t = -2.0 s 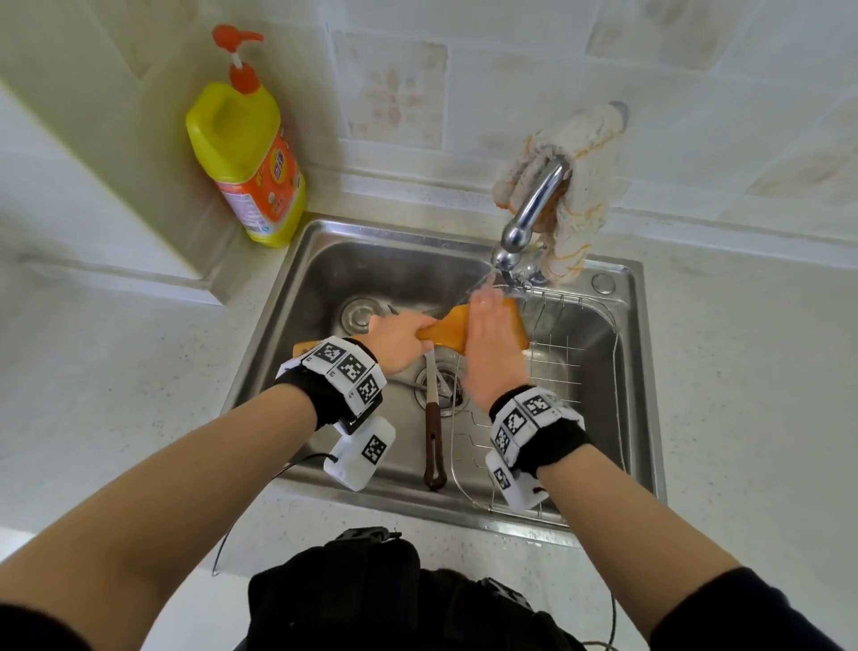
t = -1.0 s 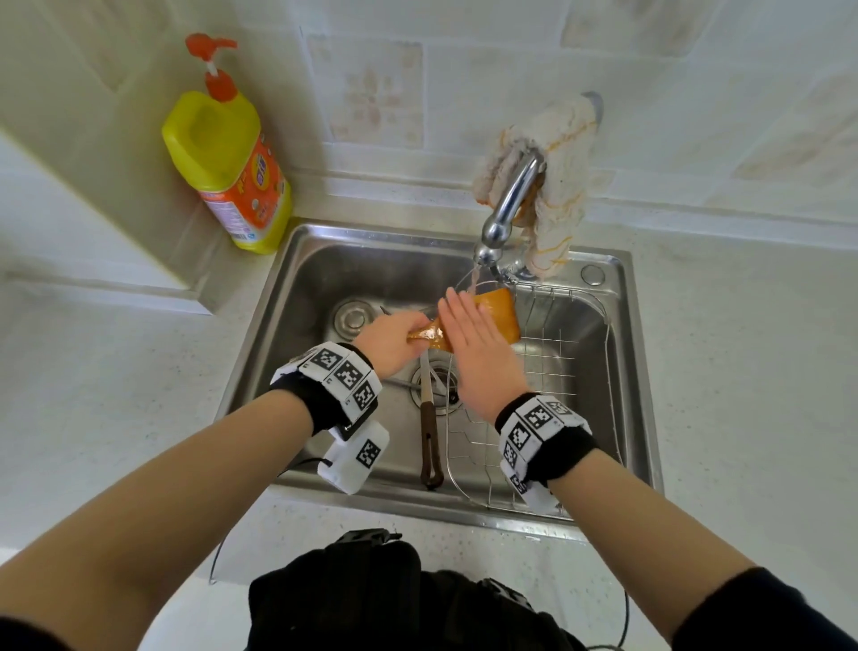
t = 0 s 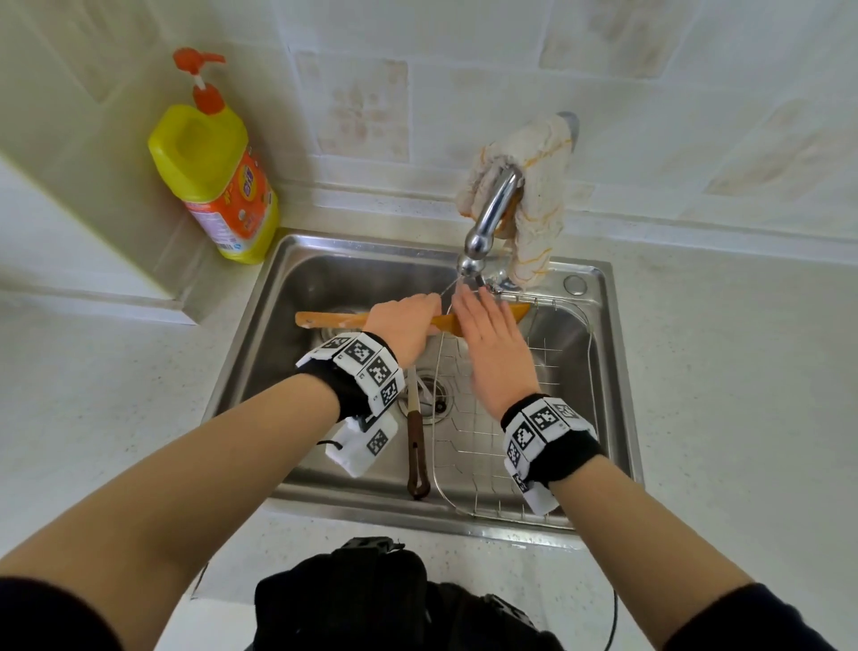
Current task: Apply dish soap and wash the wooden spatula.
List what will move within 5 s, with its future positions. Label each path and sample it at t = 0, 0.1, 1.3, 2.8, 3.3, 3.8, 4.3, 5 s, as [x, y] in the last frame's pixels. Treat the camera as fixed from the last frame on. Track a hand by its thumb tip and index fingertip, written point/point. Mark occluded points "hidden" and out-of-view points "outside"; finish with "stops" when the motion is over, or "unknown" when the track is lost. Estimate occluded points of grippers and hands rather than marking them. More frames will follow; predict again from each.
wooden spatula: [437, 322] [432, 327] [433, 337] [433, 342] [434, 347] [452, 331] [439, 330] [450, 314]
left hand: [438, 320]/[436, 314] [427, 328]/[425, 322] [439, 342]/[441, 323] [442, 353]/[443, 338] [447, 360]/[452, 349] [464, 340]/[464, 338] [451, 342]/[453, 334] [460, 323]/[466, 309]
right hand: [476, 344]/[465, 282] [480, 344]/[482, 281] [464, 368]/[453, 297] [474, 368]/[468, 303] [466, 380]/[450, 314] [476, 353]/[473, 288] [470, 351]/[460, 285] [484, 334]/[473, 267]

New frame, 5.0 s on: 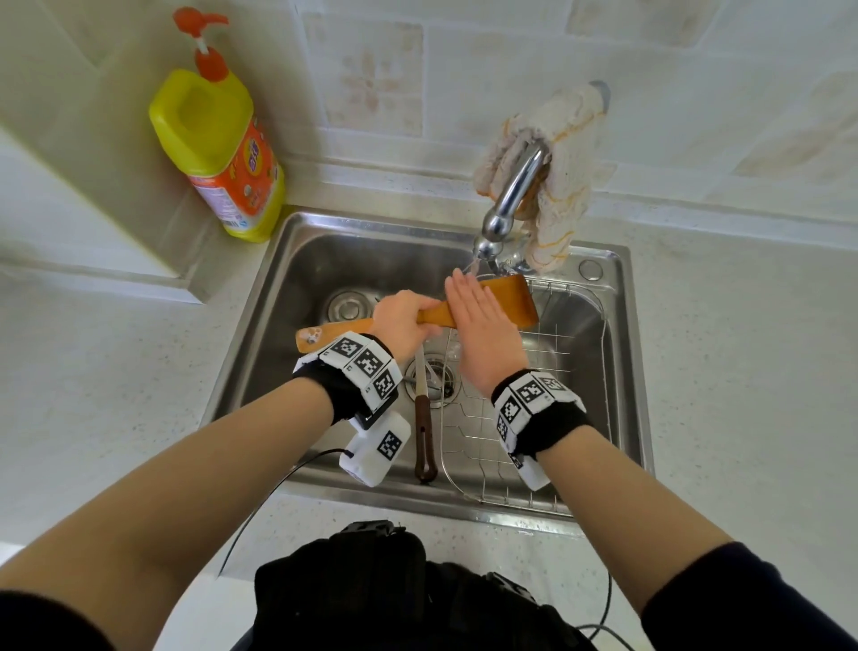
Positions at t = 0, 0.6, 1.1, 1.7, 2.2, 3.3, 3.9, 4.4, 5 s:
wooden spatula: [432, 315] [458, 330] [500, 362] [510, 375] [475, 362] [437, 318] [457, 331] [465, 360] [480, 368]
left hand: [442, 325]/[449, 309] [469, 342]/[473, 334] [509, 372]/[514, 353] [511, 380]/[516, 372] [560, 381]/[553, 343] [411, 332]/[396, 289] [397, 317]/[375, 292] [425, 351]/[437, 332] [467, 357]/[483, 333]
right hand: [466, 335]/[454, 267] [496, 355]/[486, 288] [545, 410]/[565, 340] [599, 409]/[591, 373] [558, 396]/[559, 399] [503, 338]/[506, 345] [533, 363]/[551, 358] [557, 369]/[574, 356] [509, 378]/[517, 390]

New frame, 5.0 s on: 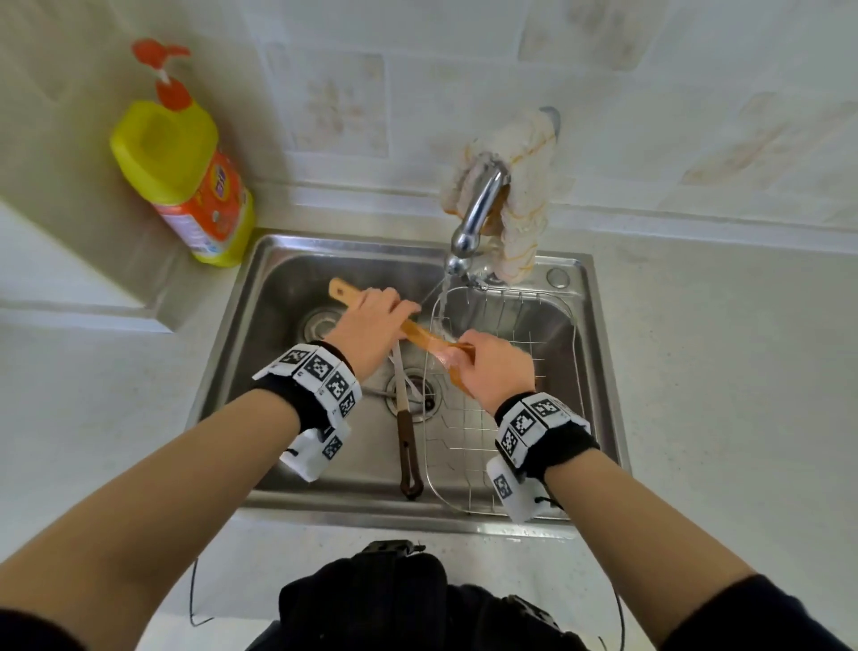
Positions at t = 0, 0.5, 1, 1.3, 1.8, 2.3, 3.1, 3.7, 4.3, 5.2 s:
wooden spatula: [421, 337] [417, 342] [392, 335] [384, 340] [376, 336] [385, 329] [324, 273] [310, 259] [335, 251] [316, 355]
left hand: [406, 329]/[419, 302] [413, 354]/[412, 302] [346, 326]/[332, 271] [333, 324]/[312, 269] [303, 285]/[283, 266] [336, 298]/[344, 286] [363, 305]/[362, 297] [322, 277]/[344, 291] [349, 273]/[372, 281] [307, 373]/[307, 364]
right hand: [450, 342]/[460, 352] [429, 334]/[437, 366] [410, 329]/[420, 351] [398, 328]/[409, 350] [395, 330]/[408, 352] [406, 322]/[419, 348] [386, 303]/[387, 300] [376, 295]/[380, 295] [405, 297]/[408, 279] [384, 330]/[362, 330]

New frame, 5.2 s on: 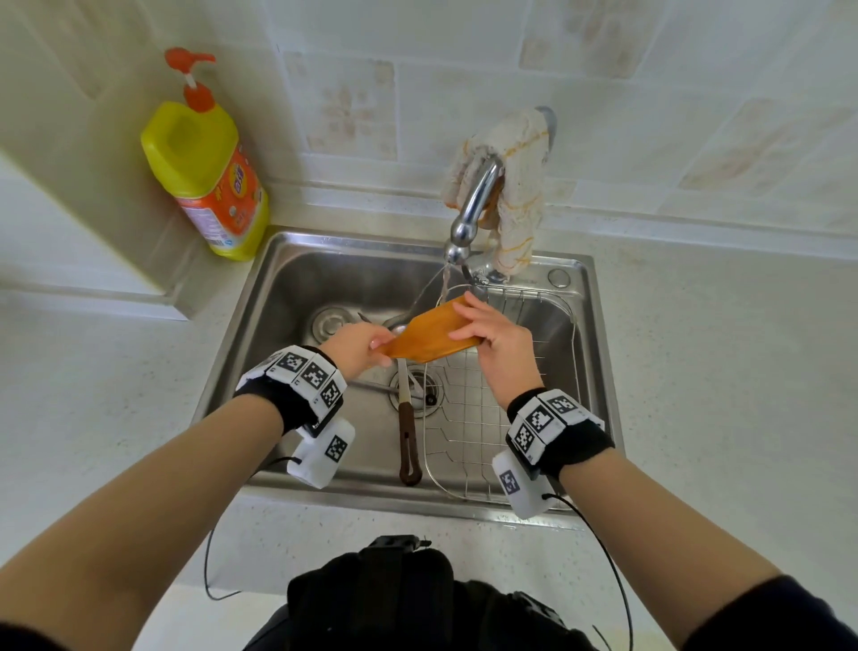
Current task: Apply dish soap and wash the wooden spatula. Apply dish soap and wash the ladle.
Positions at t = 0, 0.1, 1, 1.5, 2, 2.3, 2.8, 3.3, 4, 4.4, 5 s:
wooden spatula: [402, 346] [395, 355] [430, 420] [473, 454] [426, 326] [368, 224] [337, 12] outside [472, 474] stops
left hand: [389, 360]/[391, 352] [379, 369]/[378, 364] [415, 447]/[424, 455] [422, 442]/[434, 438] [340, 361]/[343, 371] [250, 300]/[254, 306] [195, 116]/[202, 119] [219, 70]/[222, 75] [188, 69]/[185, 75] [211, 23]/[207, 34] [332, 214]/[342, 206]
right hand: [471, 341]/[451, 336] [463, 354]/[436, 326] [450, 514]/[465, 492] [485, 544]/[496, 538] [447, 386]/[468, 373] [401, 274]/[409, 239] [379, 91]/[396, 69] [397, 55]/[410, 40] outside outside [427, 205]/[392, 227]

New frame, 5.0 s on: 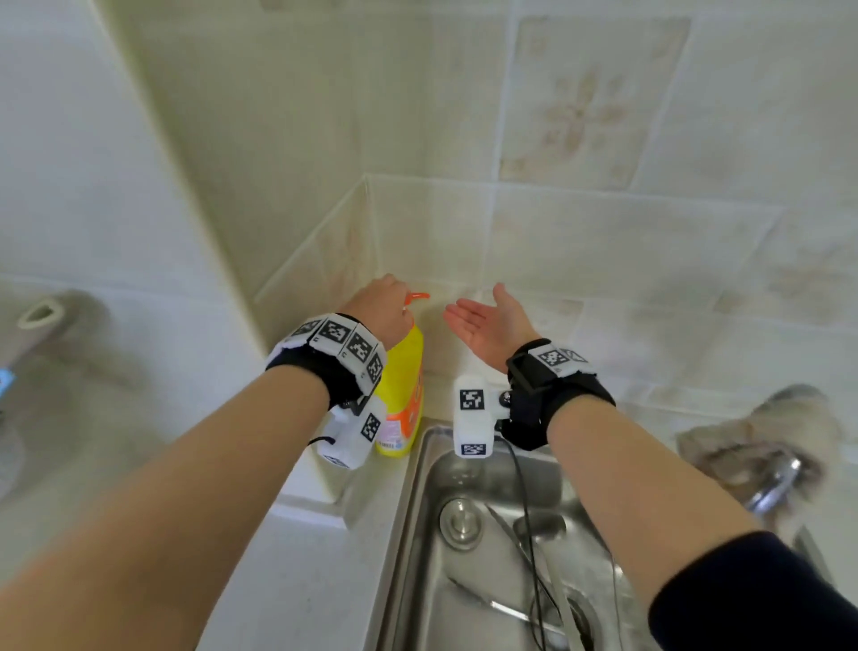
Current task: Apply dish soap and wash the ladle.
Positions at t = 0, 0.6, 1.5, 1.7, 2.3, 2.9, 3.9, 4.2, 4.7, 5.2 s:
metal ladle-spatula with brown handle: [562, 601] [562, 601] [562, 601] [562, 601] [562, 601] [562, 601] [562, 601] [562, 601] [331, 430] [409, 399]
left hand: [405, 304]/[406, 294] [498, 378]/[493, 367] [566, 437]/[567, 392] [574, 435]/[579, 397] [571, 485]/[579, 452] [547, 498]/[544, 446] [323, 457]/[332, 466] [323, 434]/[320, 432] [344, 464]/[344, 474] [368, 448]/[379, 437]
right hand: [493, 283]/[454, 306] [569, 348]/[511, 354] [603, 400]/[537, 390] [611, 413]/[541, 401] [605, 466]/[541, 452] [560, 431]/[503, 441] [413, 430]/[394, 445] [397, 425]/[386, 435] [409, 435]/[401, 422] [456, 460]/[429, 396]

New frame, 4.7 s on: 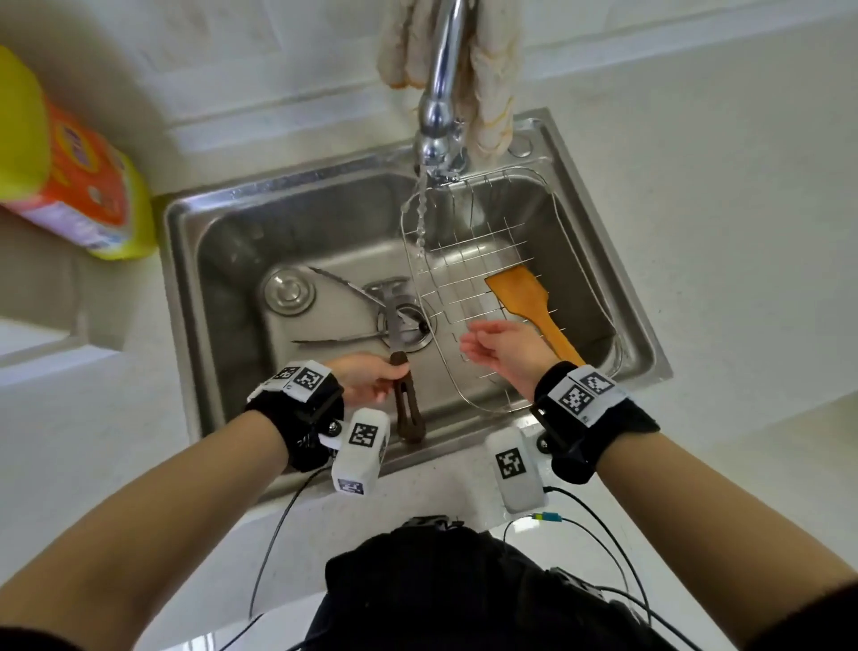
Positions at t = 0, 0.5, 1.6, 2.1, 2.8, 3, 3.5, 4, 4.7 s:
metal ladle-spatula with brown handle: [395, 342] [503, 308] [538, 364] [557, 364] [546, 359] [547, 356] [538, 344] [531, 334] [595, 329]
left hand: [407, 374]/[409, 381] [429, 360]/[435, 354] [510, 368]/[511, 383] [509, 376]/[498, 380] [490, 366]/[484, 360] [474, 366]/[474, 358] [479, 357]/[459, 350] [451, 353]/[450, 329] [494, 341]/[478, 337]
right hand: [478, 338]/[466, 330] [514, 366]/[489, 311] [529, 373]/[522, 322] [563, 358]/[557, 350] [537, 376]/[516, 323] [545, 371]/[535, 320] [543, 354]/[527, 344] [555, 363]/[537, 324] [525, 362]/[500, 316]

